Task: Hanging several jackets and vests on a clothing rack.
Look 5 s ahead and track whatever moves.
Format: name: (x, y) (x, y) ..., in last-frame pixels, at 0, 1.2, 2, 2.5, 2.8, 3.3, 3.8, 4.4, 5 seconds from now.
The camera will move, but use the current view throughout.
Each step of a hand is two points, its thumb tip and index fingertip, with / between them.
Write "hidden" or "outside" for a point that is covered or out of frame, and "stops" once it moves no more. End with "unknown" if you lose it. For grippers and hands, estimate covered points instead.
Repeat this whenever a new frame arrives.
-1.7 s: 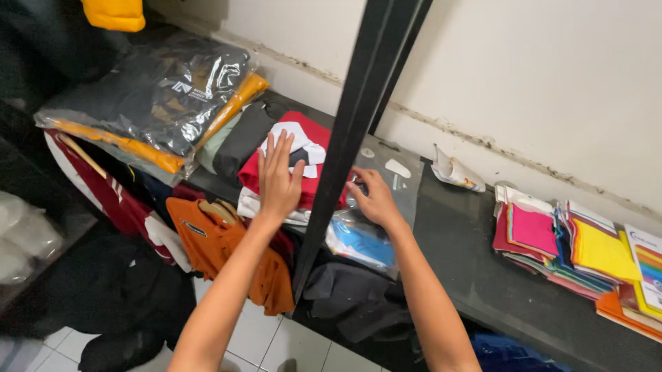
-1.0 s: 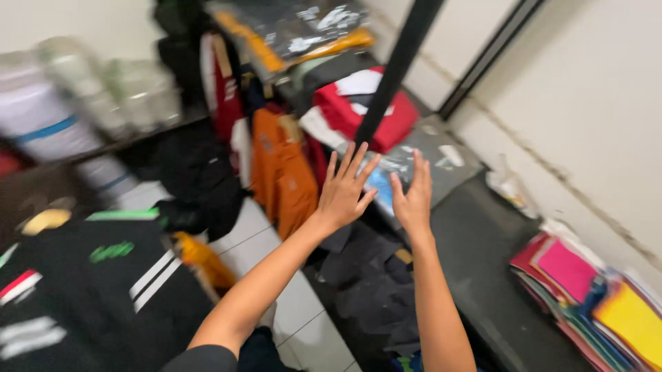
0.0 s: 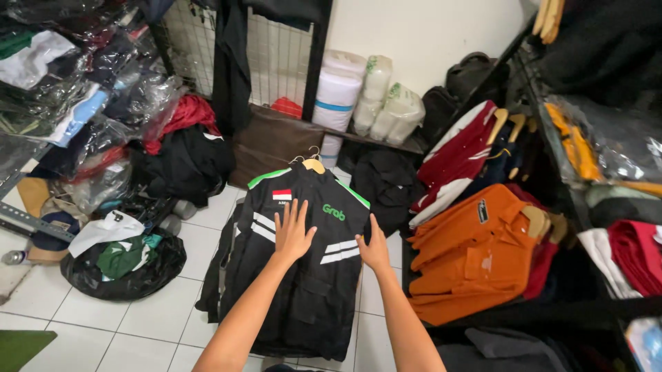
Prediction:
black Grab jacket with green shoulders: (302, 258) (307, 239) (328, 236) (395, 223) (424, 206) (437, 149) (443, 95) (495, 40) (473, 58)
left hand: (315, 228)/(305, 200) (292, 186)/(287, 170) (322, 163)/(317, 148) (409, 150)/(408, 133) (463, 134)/(465, 116) (483, 62)/(484, 45) (511, 2)/outside (528, 3)/outside (493, 22)/(480, 13)
right hand: (357, 236)/(373, 213) (323, 192)/(336, 179) (367, 183)/(377, 177) (472, 184)/(487, 173) (521, 176)/(540, 166) (530, 98)/(547, 85) (523, 26)/(543, 2) outside outside

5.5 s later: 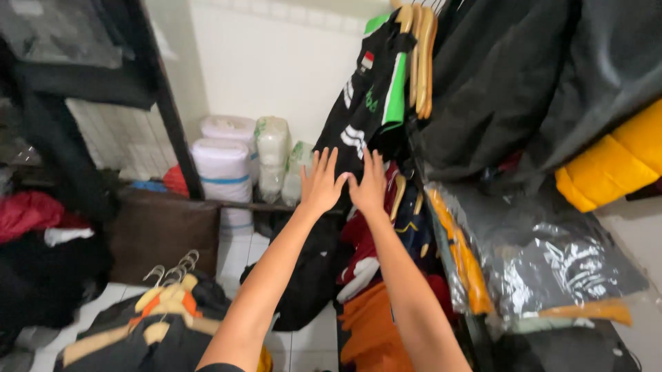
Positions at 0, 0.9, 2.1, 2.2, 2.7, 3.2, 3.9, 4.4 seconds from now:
dark grey quilted vest: (150, 353) (150, 353) outside outside outside outside (276, 325) (296, 251)
left hand: (346, 174)/(333, 148) outside (131, 354)/(123, 325) (134, 356)/(127, 335) outside/(115, 356) outside (207, 295)/(203, 267) (309, 196)/(283, 151)
right hand: (349, 176)/(368, 148) outside/(267, 371) (194, 347)/(208, 316) (199, 349)/(211, 327) outside/(208, 355) outside (303, 343)/(333, 307) (335, 209)/(357, 189)

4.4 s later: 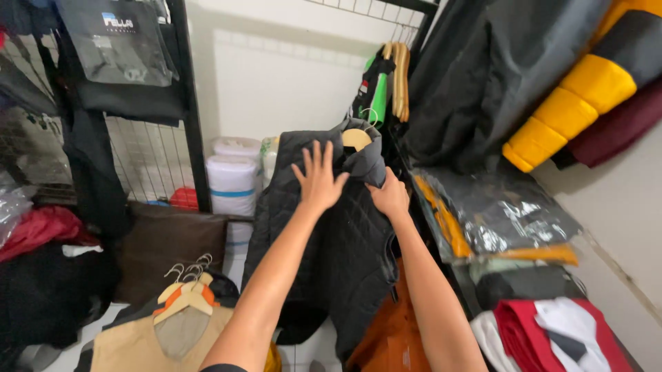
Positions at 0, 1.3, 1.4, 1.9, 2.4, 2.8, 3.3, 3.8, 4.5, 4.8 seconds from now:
dark grey quilted vest: (326, 238) (355, 116) (353, 113) (359, 124) stops
tan utility vest: (155, 346) (155, 346) (155, 346) (155, 346) (155, 346) (155, 346) (155, 346) (155, 346) outside outside
left hand: (347, 175)/(328, 142) (374, 121)/(360, 101) (372, 122)/(357, 104) (362, 128)/(351, 112) (362, 159)/(353, 137) (348, 233)/(337, 208) (252, 328)/(235, 302) outside/(103, 347) (154, 331)/(148, 305) (155, 323)/(158, 312)
right hand: (367, 184)/(381, 169) (370, 90)/(384, 80) (369, 91)/(386, 82) (371, 110)/(388, 94) (367, 162)/(382, 138) (358, 232)/(371, 203) (286, 319)/(296, 285) (197, 369)/(213, 334) (208, 328)/(209, 303) (220, 321)/(223, 303)

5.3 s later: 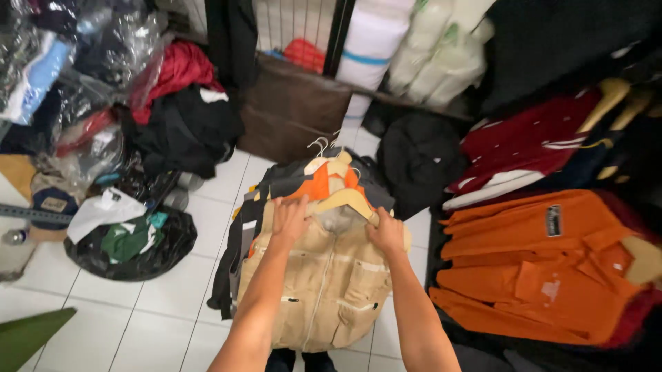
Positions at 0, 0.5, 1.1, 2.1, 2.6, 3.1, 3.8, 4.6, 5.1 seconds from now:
tan utility vest: (326, 274) (411, 296) (597, 317) (584, 141) (628, 4) outside outside outside outside
left hand: (311, 217)/(305, 201) (424, 243)/(428, 215) outside outside outside outside outside outside (549, 204)/(548, 163)
right hand: (369, 223)/(376, 211) (530, 273)/(552, 259) outside outside outside outside outside outside (577, 190)/(614, 142)

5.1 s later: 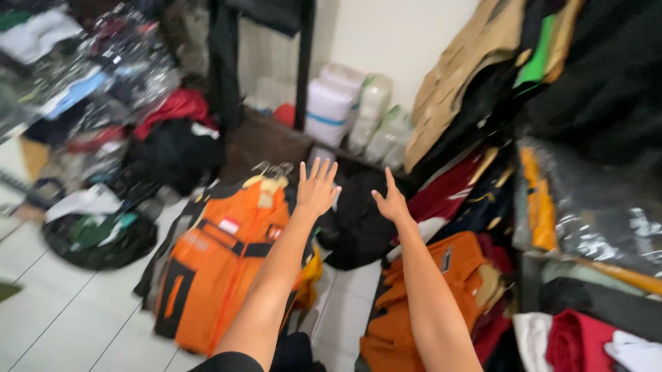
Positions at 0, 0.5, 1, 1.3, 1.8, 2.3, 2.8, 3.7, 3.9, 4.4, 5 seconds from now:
orange and black safety vest: (222, 263) (222, 263) (222, 263) (222, 263) (222, 263) (279, 256) (279, 261) (362, 202) (381, 189) (405, 177) (436, 86)
left hand: (339, 188)/(334, 162) (220, 249)/(208, 227) (194, 252)/(185, 229) (207, 252)/(205, 231) (238, 216)/(234, 200) (269, 211)/(270, 196) (268, 212)/(268, 201) (343, 146)/(346, 128) (370, 130)/(376, 113) (426, 97)/(426, 65) (477, 31)/(471, 18)
right hand: (373, 192)/(391, 165) (287, 252)/(302, 225) (242, 275)/(260, 252) (254, 289)/(273, 270) (282, 228)/(290, 214) (306, 215)/(311, 206) (309, 220)/(313, 211) (410, 177)/(426, 166) (426, 174)/(443, 157) (453, 117)/(468, 103) (475, 39)/(486, 28)

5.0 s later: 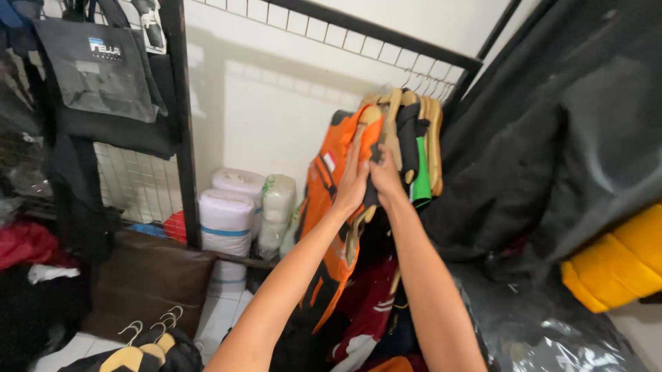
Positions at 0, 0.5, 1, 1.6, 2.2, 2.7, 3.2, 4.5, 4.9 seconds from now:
orange and black safety vest: (336, 202) (344, 187) (345, 173) (352, 190) (352, 190) (352, 190) (352, 190) hidden hidden
black vest with round logo: (109, 364) (109, 364) (109, 364) (109, 364) (109, 364) (109, 364) (109, 364) outside outside
left hand: (364, 160)/(354, 142) (378, 144)/(371, 127) (374, 158)/(369, 144) (365, 203)/(356, 177) (344, 338)/(331, 298) outside outside outside outside
right hand: (365, 159)/(374, 144) (373, 120)/(381, 113) (374, 134)/(390, 120) (382, 195)/(399, 171) (369, 321)/(392, 286) outside outside outside outside

